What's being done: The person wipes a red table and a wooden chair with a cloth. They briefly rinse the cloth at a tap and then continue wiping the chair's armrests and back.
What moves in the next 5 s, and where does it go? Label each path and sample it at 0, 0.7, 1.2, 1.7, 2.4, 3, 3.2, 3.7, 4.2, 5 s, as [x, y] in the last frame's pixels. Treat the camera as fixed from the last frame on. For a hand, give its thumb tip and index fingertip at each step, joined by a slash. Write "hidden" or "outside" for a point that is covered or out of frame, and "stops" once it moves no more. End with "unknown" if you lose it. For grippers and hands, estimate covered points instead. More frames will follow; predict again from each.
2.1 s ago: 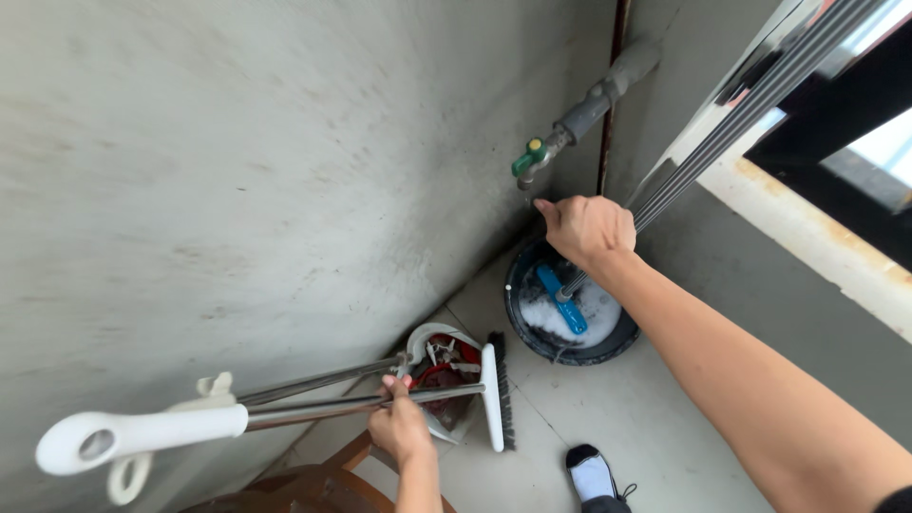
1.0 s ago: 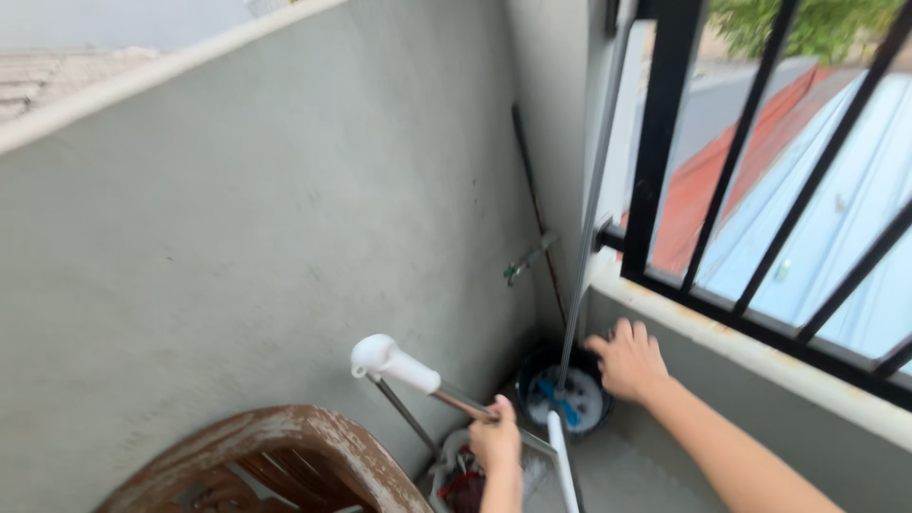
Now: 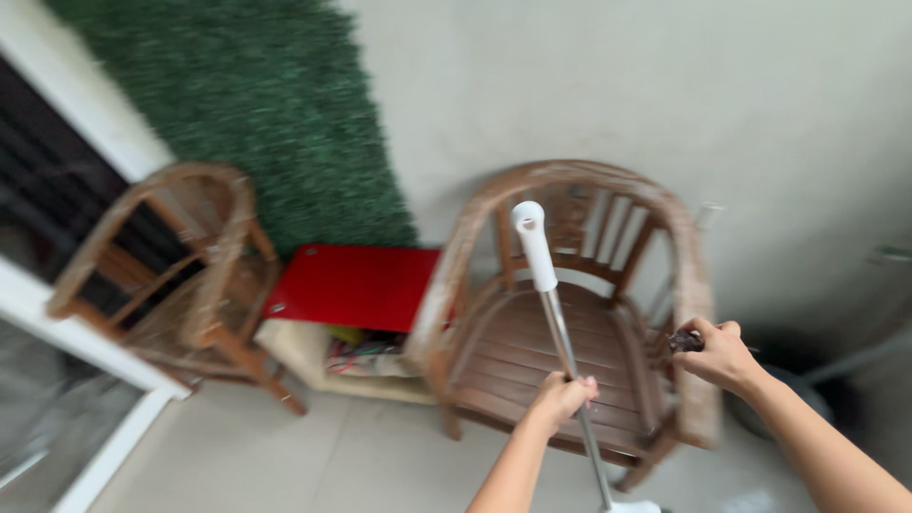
broom with steel shaft and white grip: [566, 356] [283, 309] [268, 298] [280, 274] [303, 269] [342, 250] stops
dark brown patterned cloth: [687, 341] [426, 273] [385, 272] [405, 277] [441, 246] [555, 246] [583, 239] [650, 189] [556, 178] [518, 193]
left hand: [592, 382]/[591, 395] [345, 357]/[345, 362] [319, 347]/[315, 350] [315, 321]/[317, 331] [336, 308]/[338, 320] [418, 268]/[414, 281] [465, 237]/[454, 231] [506, 211]/[504, 187] [505, 207]/[506, 189] [501, 203]/[496, 187]
right hand: [680, 359]/[684, 331] [423, 287]/[419, 264] [382, 281]/[385, 264] [397, 283]/[407, 273] [442, 244]/[452, 241] [556, 240]/[567, 237] [588, 230]/[596, 233] [651, 181]/[661, 178] [558, 198]/[543, 174] [518, 200]/[504, 183]

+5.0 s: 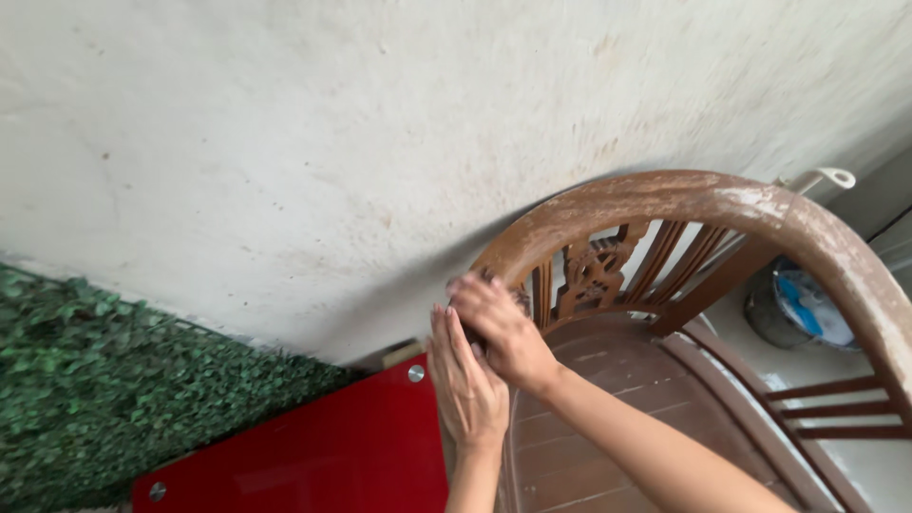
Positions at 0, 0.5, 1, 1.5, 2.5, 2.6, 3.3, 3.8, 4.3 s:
dark brown patterned cloth: [494, 296] [454, 354] [447, 357] [442, 359] outside outside outside outside outside
left hand: [474, 344]/[447, 309] [418, 369]/[420, 333] [390, 425]/[408, 382] [382, 436]/[416, 391] [374, 476]/[418, 425] [375, 474]/[419, 426] [378, 490]/[415, 434] [376, 503]/[415, 444] [376, 492]/[413, 439]
right hand: [498, 309]/[458, 290] [478, 390]/[438, 367] [476, 393]/[435, 374] [466, 402]/[426, 370] outside outside outside outside outside

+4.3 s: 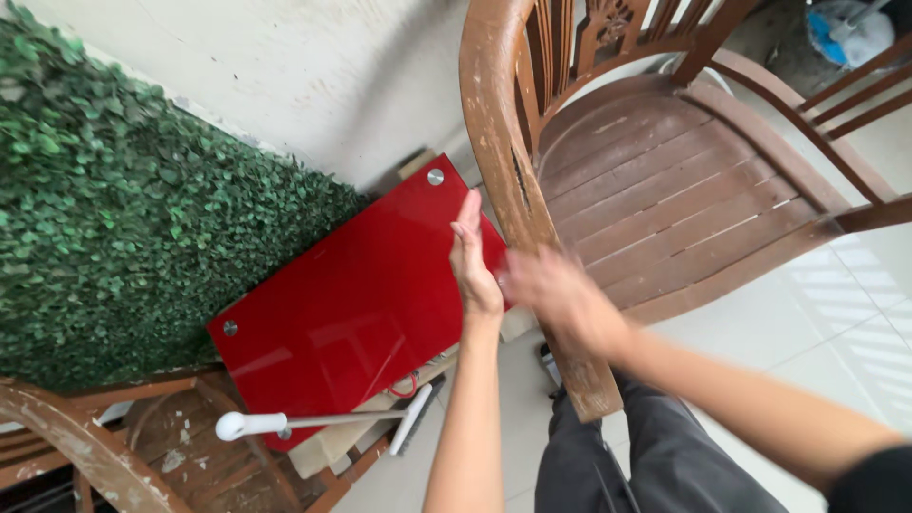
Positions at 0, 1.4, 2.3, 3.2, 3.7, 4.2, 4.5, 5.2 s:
dark brown patterned cloth: [530, 274] [469, 64] outside outside outside outside outside outside
left hand: [450, 226]/[469, 193] [463, 137]/[455, 102] outside outside outside outside outside outside
right hand: [551, 317]/[509, 293] [505, 101]/[459, 75] outside outside outside outside outside outside

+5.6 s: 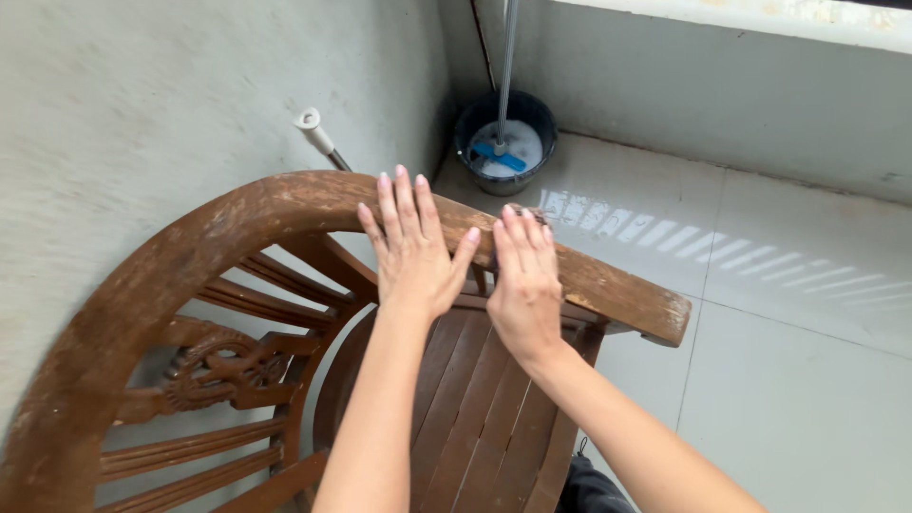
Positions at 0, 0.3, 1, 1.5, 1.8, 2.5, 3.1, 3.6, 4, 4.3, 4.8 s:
dark brown patterned cloth: [523, 231] [651, 290] [608, 280] [507, 233] [614, 291] [572, 269] [509, 233] [633, 294] [509, 290] [558, 332] [332, 247]
left hand: [478, 234]/[416, 178] [480, 238]/[415, 179] [499, 256]/[425, 184] [480, 243]/[424, 183] [473, 240]/[427, 182] [455, 241]/[408, 186] [469, 244]/[419, 190] [462, 247]/[414, 192] [432, 254]/[380, 201] [287, 263]/[215, 239] [289, 275]/[221, 253]
right hand: [524, 268]/[505, 224] [664, 328]/[638, 286] [625, 317]/[590, 280] [502, 276]/[481, 229] [634, 326]/[599, 285] [597, 303]/[558, 265] [514, 276]/[482, 230] [648, 326]/[612, 287] [553, 323]/[497, 285] [586, 354]/[548, 344] [358, 289]/[301, 260]

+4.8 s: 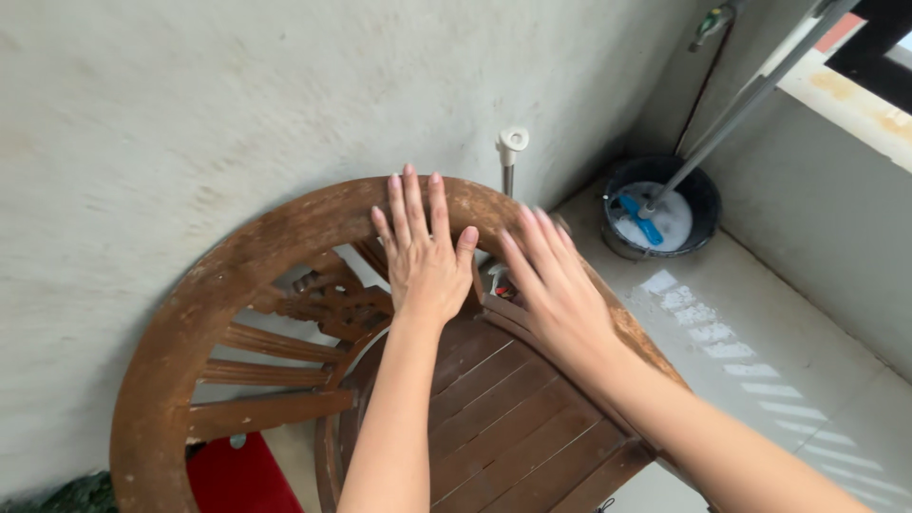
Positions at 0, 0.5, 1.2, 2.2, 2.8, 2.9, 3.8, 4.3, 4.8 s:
dark brown patterned cloth: [539, 235] [607, 347] [532, 243] [593, 315] [476, 210] [483, 215] [631, 372] [481, 217] [699, 449]
left hand: [472, 228]/[433, 176] [456, 230]/[421, 177] [461, 230]/[426, 174] [464, 237]/[427, 183] [467, 242]/[436, 182] [468, 245]/[435, 185] [474, 248]/[441, 196] [462, 250]/[435, 194] [463, 235]/[433, 184]
right hand: [531, 282]/[509, 232] [627, 374]/[608, 322] [542, 261]/[544, 226] [602, 340]/[608, 293] [470, 233]/[485, 182] [487, 229]/[500, 188] [631, 383]/[653, 346] [491, 232]/[500, 196] [702, 476]/[725, 437]

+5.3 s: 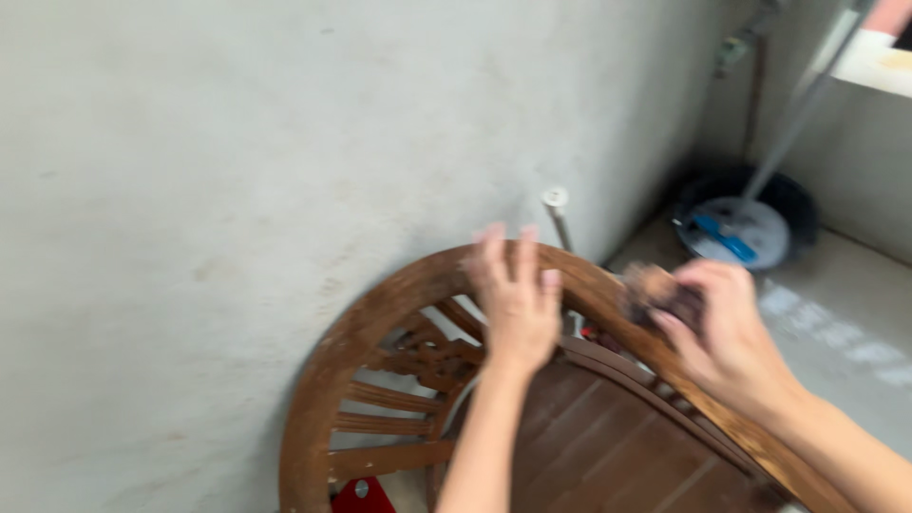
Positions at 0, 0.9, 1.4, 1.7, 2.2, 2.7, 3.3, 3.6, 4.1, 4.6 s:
dark brown patterned cloth: [661, 296] [458, 260] [319, 414] outside outside outside outside outside outside outside
left hand: [551, 267]/[527, 226] [443, 264]/[435, 242] [322, 426]/[295, 415] outside outside outside outside outside outside outside
right hand: [664, 319]/[684, 278] [564, 255]/[564, 232] unknown

